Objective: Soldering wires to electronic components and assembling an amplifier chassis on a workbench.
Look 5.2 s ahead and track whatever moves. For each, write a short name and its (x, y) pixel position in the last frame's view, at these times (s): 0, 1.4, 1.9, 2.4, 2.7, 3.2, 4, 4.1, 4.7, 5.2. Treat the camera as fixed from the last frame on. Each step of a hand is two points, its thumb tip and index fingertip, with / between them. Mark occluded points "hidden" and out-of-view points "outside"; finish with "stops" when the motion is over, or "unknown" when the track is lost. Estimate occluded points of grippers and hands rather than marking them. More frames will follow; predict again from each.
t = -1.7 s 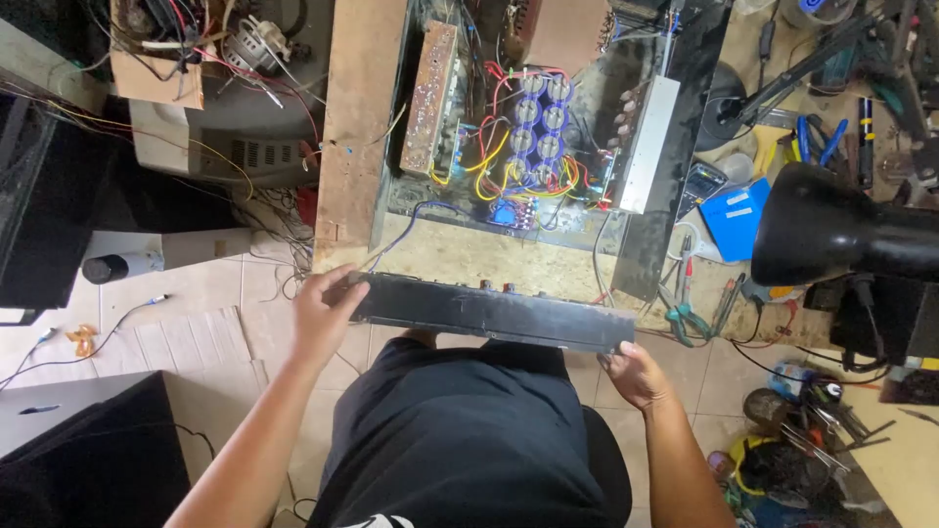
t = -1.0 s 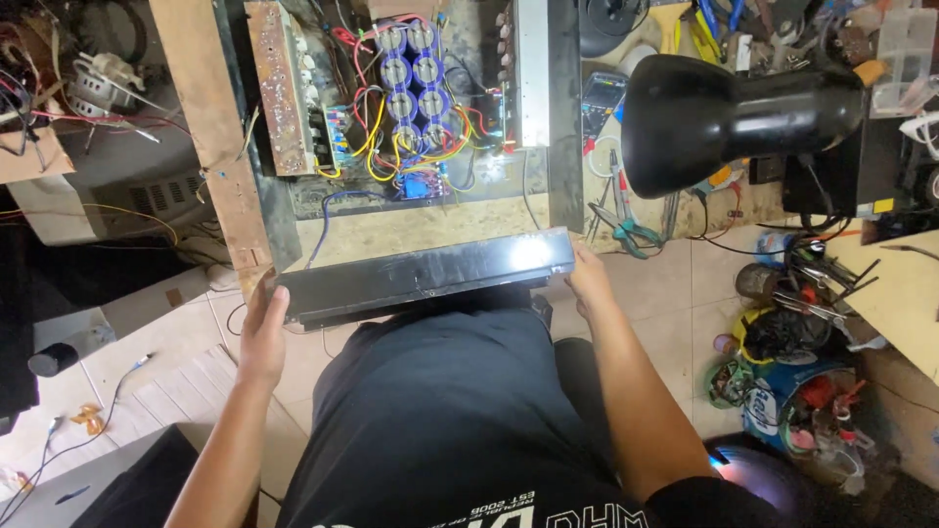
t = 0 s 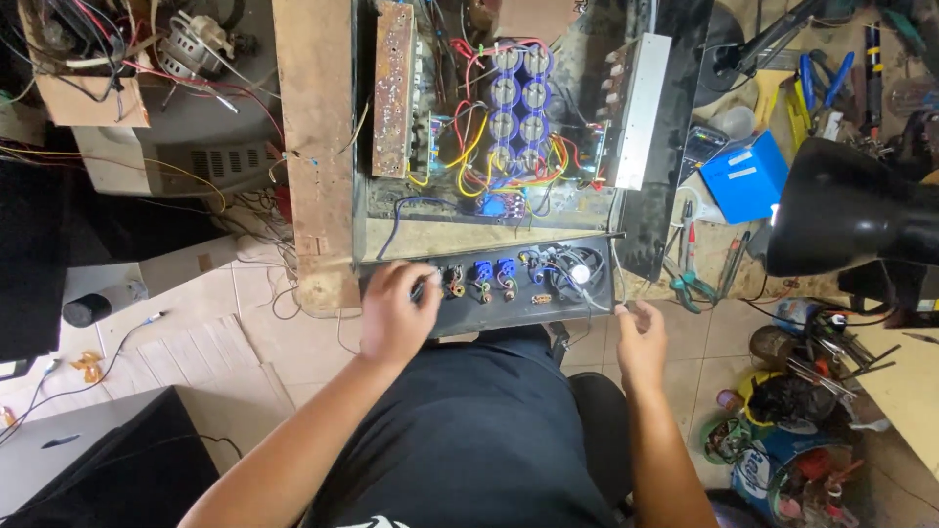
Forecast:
metal tweezers: hidden hidden hidden hidden hidden (631, 273) (491, 218) stops
left hand: (432, 274)/(434, 273) (475, 218)/(471, 220) (467, 219)/(464, 218) (473, 214)/(460, 214) (472, 212)/(452, 207) (479, 206)/(449, 199) (476, 201)/(455, 198) (475, 202)/(455, 198) (469, 204)/(456, 195) (461, 204)/(449, 193)
right hand: (619, 307)/(637, 303) (683, 320)/(689, 308) (709, 304)/(710, 297) (677, 250)/(682, 245) (700, 243)/(712, 234) (628, 295)/(625, 287) (494, 225)/(494, 223) stops

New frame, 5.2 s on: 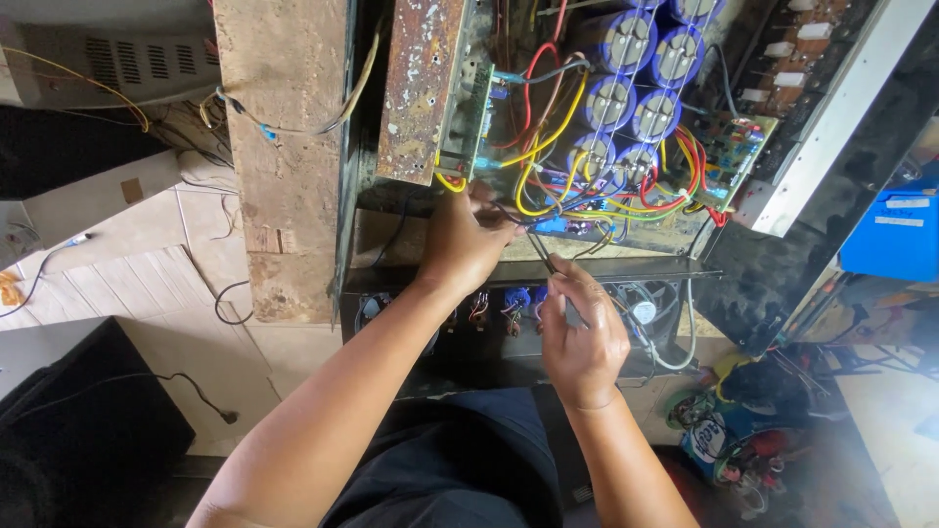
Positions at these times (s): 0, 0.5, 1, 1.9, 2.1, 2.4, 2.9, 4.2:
dark blue wire: (406, 208) (402, 213) (403, 216) (401, 217) (403, 216) (405, 214) (419, 207) (430, 196)
left hand: (503, 220)/(486, 198) (503, 223)/(486, 198) (514, 221)/(493, 198) (511, 222)/(492, 196) (509, 224)/(491, 200) (515, 226)/(495, 200) (504, 253)/(497, 245) (504, 254)/(509, 241)
right hand: (552, 284)/(555, 277) (550, 275)/(550, 263) (546, 278)/(542, 265) (550, 277)/(546, 264) (549, 276)/(546, 264) (543, 263)/(546, 256) (551, 277)/(554, 277) (542, 275)/(545, 268)

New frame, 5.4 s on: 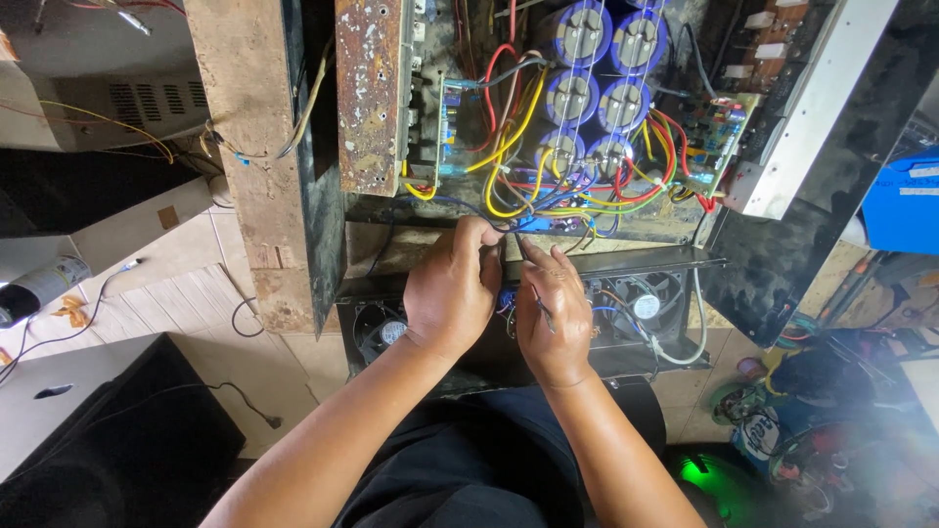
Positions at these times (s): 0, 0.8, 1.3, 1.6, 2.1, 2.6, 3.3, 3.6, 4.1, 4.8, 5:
metal tweezers: (530, 271) (529, 271) (532, 272) (532, 274) (532, 273) (538, 268) (649, 434) (918, 429) (853, 356) (773, 268) (756, 266)
left hand: (492, 252)/(488, 239) (493, 248)/(488, 243) (496, 247)/(489, 247) (495, 246)/(491, 250) (497, 250)/(489, 246) (466, 318)/(463, 335) (260, 364)/(244, 370) (340, 428)/(326, 454) (428, 418)/(422, 406) (379, 432)/(379, 422) (372, 419)/(372, 413)
right hand: (522, 272)/(522, 266) (523, 273)/(523, 268) (523, 272)/(524, 267) (525, 273)/(526, 266) (526, 275)/(525, 270) (531, 274)/(533, 266) (642, 447)/(647, 429) (928, 443)/(898, 420) (819, 317)/(821, 301) (768, 284)/(759, 284) (758, 283)/(749, 280)

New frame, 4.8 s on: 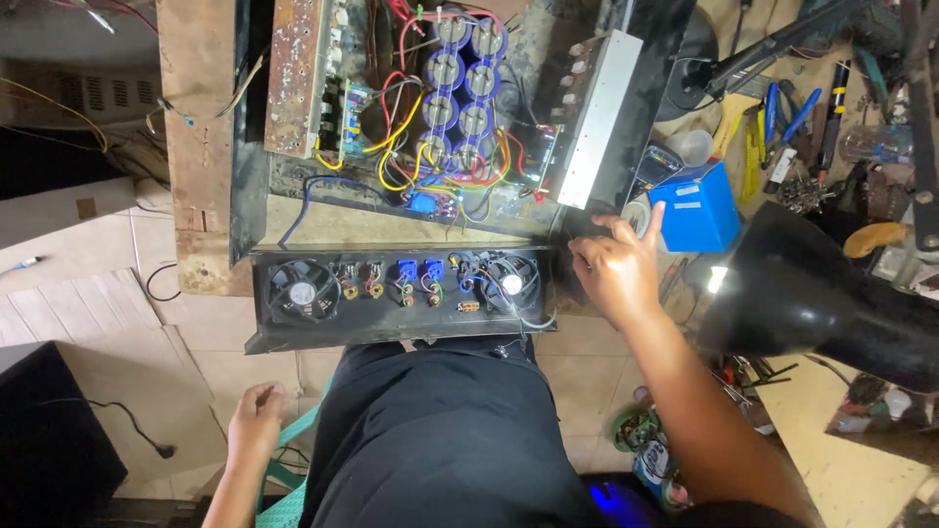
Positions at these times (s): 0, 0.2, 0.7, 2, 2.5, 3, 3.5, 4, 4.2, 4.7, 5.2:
metal tweezers: (584, 241) (575, 241) (570, 238) (567, 232) (568, 232) (524, 262) (436, 192) (401, 166) (386, 168) (401, 164) (380, 168)
left hand: (276, 392)/(278, 388) (270, 379)/(272, 380) (269, 386)/(272, 387) (265, 381)/(270, 378) (266, 387)/(267, 394) (385, 223)/(384, 198) (384, 190)/(381, 158) (395, 195)/(391, 166) (391, 187)/(390, 157) (381, 174)/(382, 143) (398, 164)/(404, 155)
right hand: (582, 253)/(576, 252) (578, 254)/(571, 251) (567, 249)/(563, 244) (565, 244)/(562, 234) (567, 245)/(563, 237) (527, 277)/(520, 267) (450, 208)/(439, 201) (417, 178)/(404, 172) (401, 166)/(393, 169) (409, 162)/(402, 158) (391, 164)/(382, 171)

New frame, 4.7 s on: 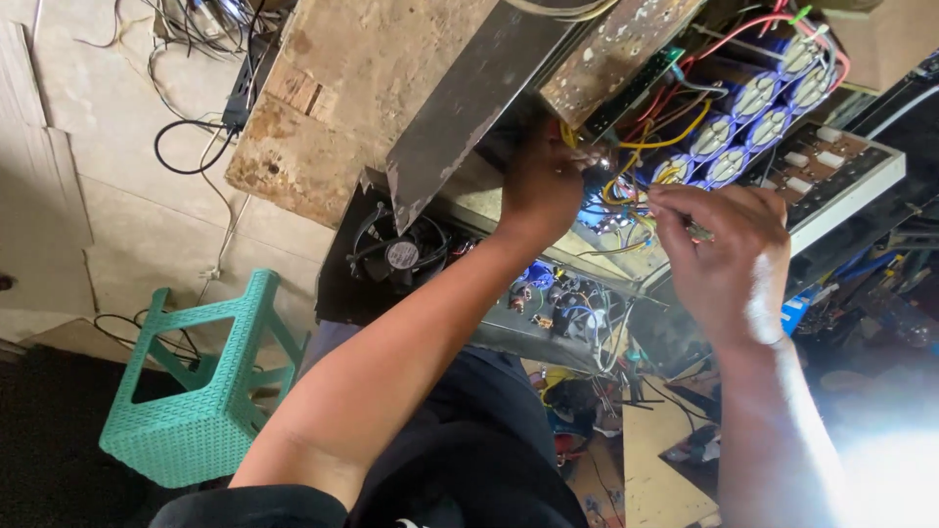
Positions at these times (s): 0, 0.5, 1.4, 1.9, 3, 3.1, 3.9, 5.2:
metal tweezers: (646, 198) (631, 198) (635, 196) (634, 195) (629, 201) (628, 201) (626, 203) (601, 360)
dark blue wire: hidden hidden (465, 154) (465, 156) (458, 156) (458, 156) (465, 154) (447, 160)
left hand: (569, 168)/(584, 128) (591, 165)/(598, 156) (585, 208)/(581, 183) (590, 170)/(573, 184) (568, 170)/(558, 206) (572, 169)/(557, 205) (573, 168)/(556, 207) (554, 185)/(552, 179)
right hand: (656, 202)/(656, 195) (654, 203)/(643, 208) (672, 201)/(662, 199) (660, 201)/(662, 193) (657, 200)/(655, 192) (655, 202)/(654, 191) (654, 203)/(653, 192) (616, 395)/(631, 386)

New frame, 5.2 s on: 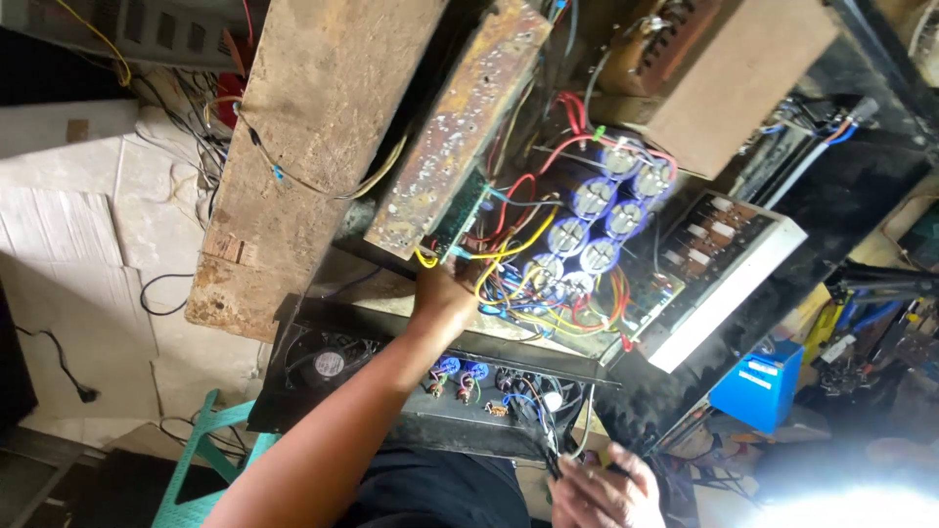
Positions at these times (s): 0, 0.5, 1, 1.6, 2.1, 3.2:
metal tweezers: (549, 447) outside (689, 486) (721, 452) (721, 452) hidden
dark blue wire: (374, 273) (376, 266) (380, 246) hidden hidden (396, 262)
left hand: (472, 281)/(477, 275) (493, 252)/(475, 242) (475, 216)/(465, 208) (437, 224)/(441, 205) (430, 213)/(435, 193) (491, 249)/(486, 240)
right hand: (556, 487)/(561, 478) outside (705, 519)/(708, 504) (821, 495)/(824, 480) (840, 441)/(863, 405) (640, 467)/(652, 466)

